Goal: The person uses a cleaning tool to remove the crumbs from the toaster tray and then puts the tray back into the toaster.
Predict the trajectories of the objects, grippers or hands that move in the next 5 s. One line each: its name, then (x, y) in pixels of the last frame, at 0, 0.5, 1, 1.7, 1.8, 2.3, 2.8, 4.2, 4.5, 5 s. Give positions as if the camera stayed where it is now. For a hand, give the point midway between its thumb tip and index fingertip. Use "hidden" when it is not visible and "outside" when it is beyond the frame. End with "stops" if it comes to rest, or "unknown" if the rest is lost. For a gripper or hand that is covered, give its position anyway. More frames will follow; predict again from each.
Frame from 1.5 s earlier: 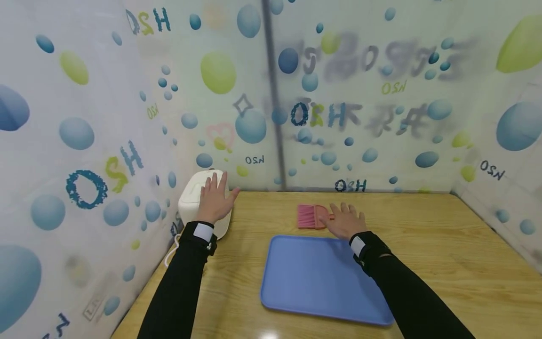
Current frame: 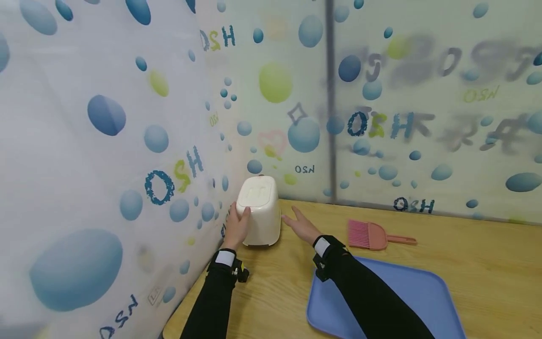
white toaster: (260, 211) (261, 208) (276, 205) (283, 204) stops
left hand: (247, 204) (255, 204) (273, 203) (281, 202) stops
right hand: (295, 211) (282, 204) (298, 201) (311, 206) (314, 210) (313, 225) (309, 231) (310, 236) (312, 242) (312, 245)

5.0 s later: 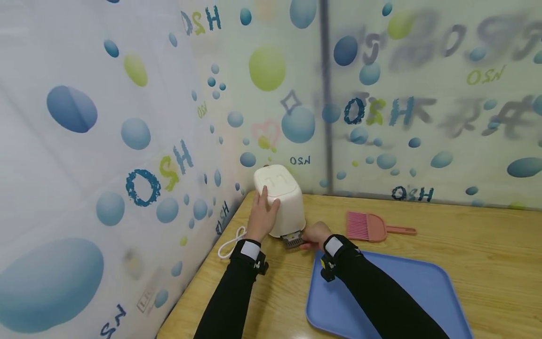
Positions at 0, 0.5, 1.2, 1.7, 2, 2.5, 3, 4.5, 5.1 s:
metal crumb tray: (293, 240) (294, 242) (295, 243) (296, 245) (296, 246) (297, 247) (300, 251) (336, 223) (344, 218)
left hand: (278, 193) (289, 241) (296, 251) (297, 257) (297, 258) (299, 261) (305, 270) (335, 244) (341, 236)
right hand: (309, 239) (311, 240) (316, 242) (315, 247) (315, 248) (317, 252) (324, 259) (358, 241) (364, 235)

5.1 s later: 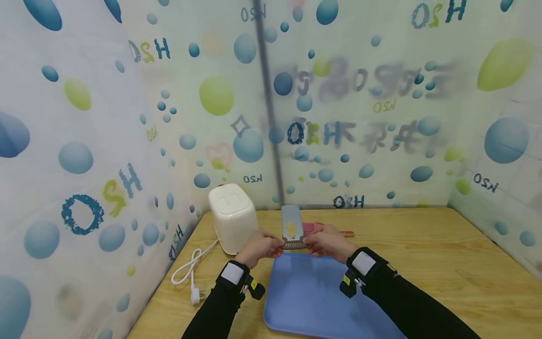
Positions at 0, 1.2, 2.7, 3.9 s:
metal crumb tray: (292, 227) (305, 218) (304, 218) (298, 221)
left hand: (291, 243) (300, 233) (286, 224) (279, 220)
right hand: (310, 239) (320, 232) (296, 235) (319, 233)

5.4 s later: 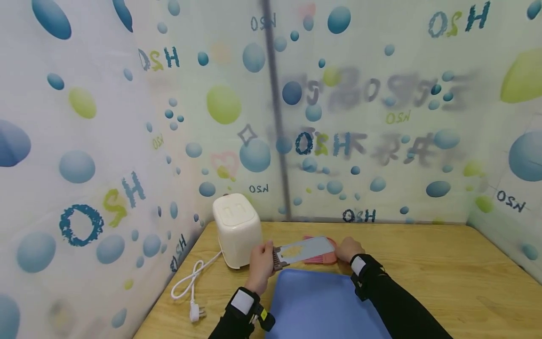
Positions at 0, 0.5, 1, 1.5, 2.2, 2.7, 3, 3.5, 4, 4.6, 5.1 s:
metal crumb tray: (303, 251) (306, 253) (306, 254) (308, 254) (310, 253) (311, 255) (310, 254) (314, 260) (318, 261) (319, 266) (314, 267)
pink hand brush: (326, 252) (335, 255) (341, 252) (345, 249) (353, 241) (356, 228) (357, 222) (354, 220) (326, 238) (314, 252) (310, 261)
left hand: (280, 245) (284, 246) (285, 247) (286, 247) (287, 245) (289, 247) (288, 248) (292, 250) (295, 251) stops
right hand: (347, 254) (352, 254) (357, 251) (353, 244) (362, 236) (366, 220) (366, 211) (360, 205) (330, 219) (317, 233) (314, 243)

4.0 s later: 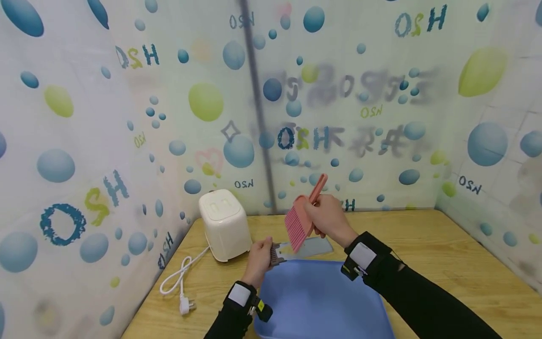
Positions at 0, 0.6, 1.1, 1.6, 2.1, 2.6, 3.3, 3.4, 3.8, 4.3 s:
metal crumb tray: (302, 249) (303, 253) (298, 254) (276, 258) (276, 259) (279, 259) (283, 258) stops
pink hand brush: (302, 218) (292, 230) (289, 239) (290, 242) (294, 243) (299, 244) (305, 244) (306, 244) (308, 244) (313, 242)
right hand: (311, 207) (299, 221) (297, 230) (298, 233) (304, 235) (308, 234) (315, 235) (316, 235) (319, 235) (324, 235)

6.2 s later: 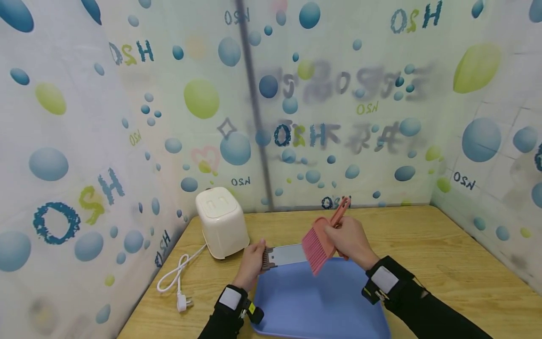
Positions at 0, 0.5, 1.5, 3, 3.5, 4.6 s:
pink hand brush: (322, 239) (327, 240) (332, 240) (341, 240) (340, 234) (297, 232)
right hand: (333, 231) (338, 232) (344, 232) (354, 232) (351, 223) (304, 212)

